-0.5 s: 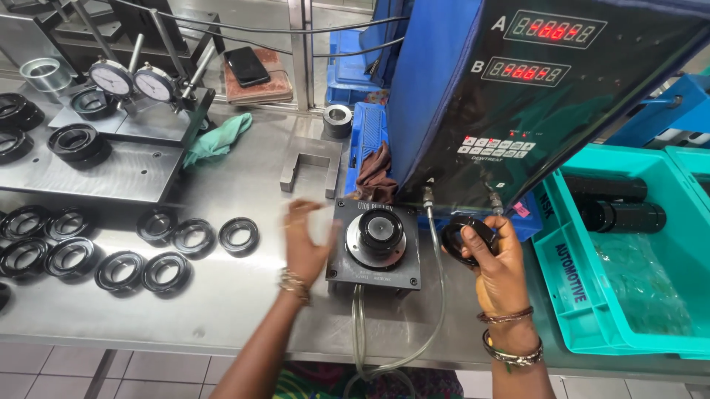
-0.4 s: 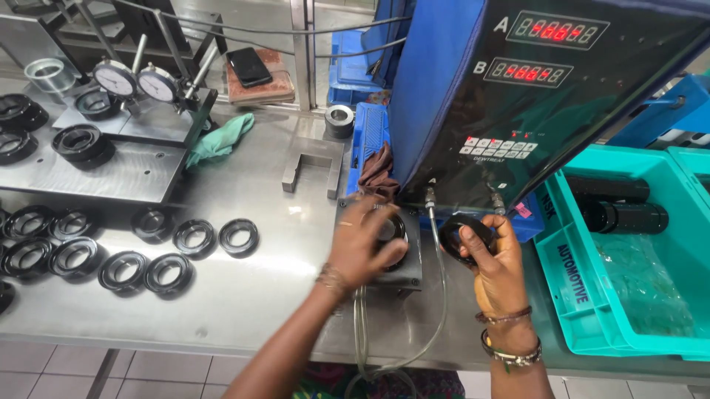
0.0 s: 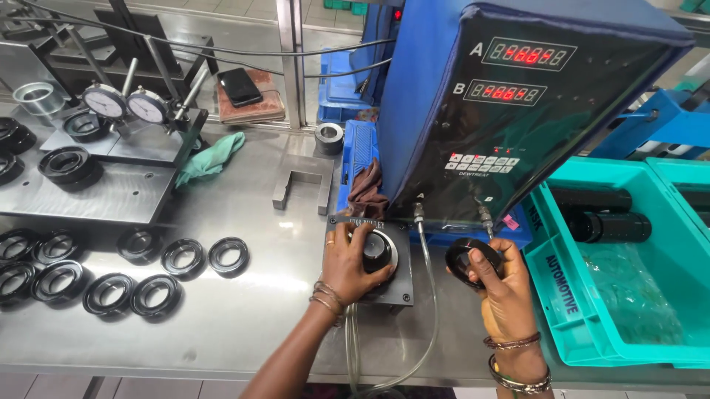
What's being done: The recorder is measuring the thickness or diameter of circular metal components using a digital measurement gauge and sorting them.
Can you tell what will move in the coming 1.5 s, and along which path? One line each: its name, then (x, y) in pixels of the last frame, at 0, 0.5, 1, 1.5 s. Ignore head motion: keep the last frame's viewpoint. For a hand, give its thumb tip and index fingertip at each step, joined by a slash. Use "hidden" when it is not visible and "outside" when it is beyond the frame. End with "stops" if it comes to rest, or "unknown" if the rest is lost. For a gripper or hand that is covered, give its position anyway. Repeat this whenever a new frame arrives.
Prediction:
black metal ring: (372, 250) (374, 252) (374, 254) (284, 215)
black metal ring: (474, 263) (467, 263) (467, 261) (363, 253)
left hand: (387, 268)/(369, 227) (389, 274)/(384, 228) (394, 278)/(378, 228) (311, 222)/(287, 218)
right hand: (473, 255)/(486, 250) (477, 251)/(483, 249) (470, 253)/(478, 250) (350, 266)/(361, 252)

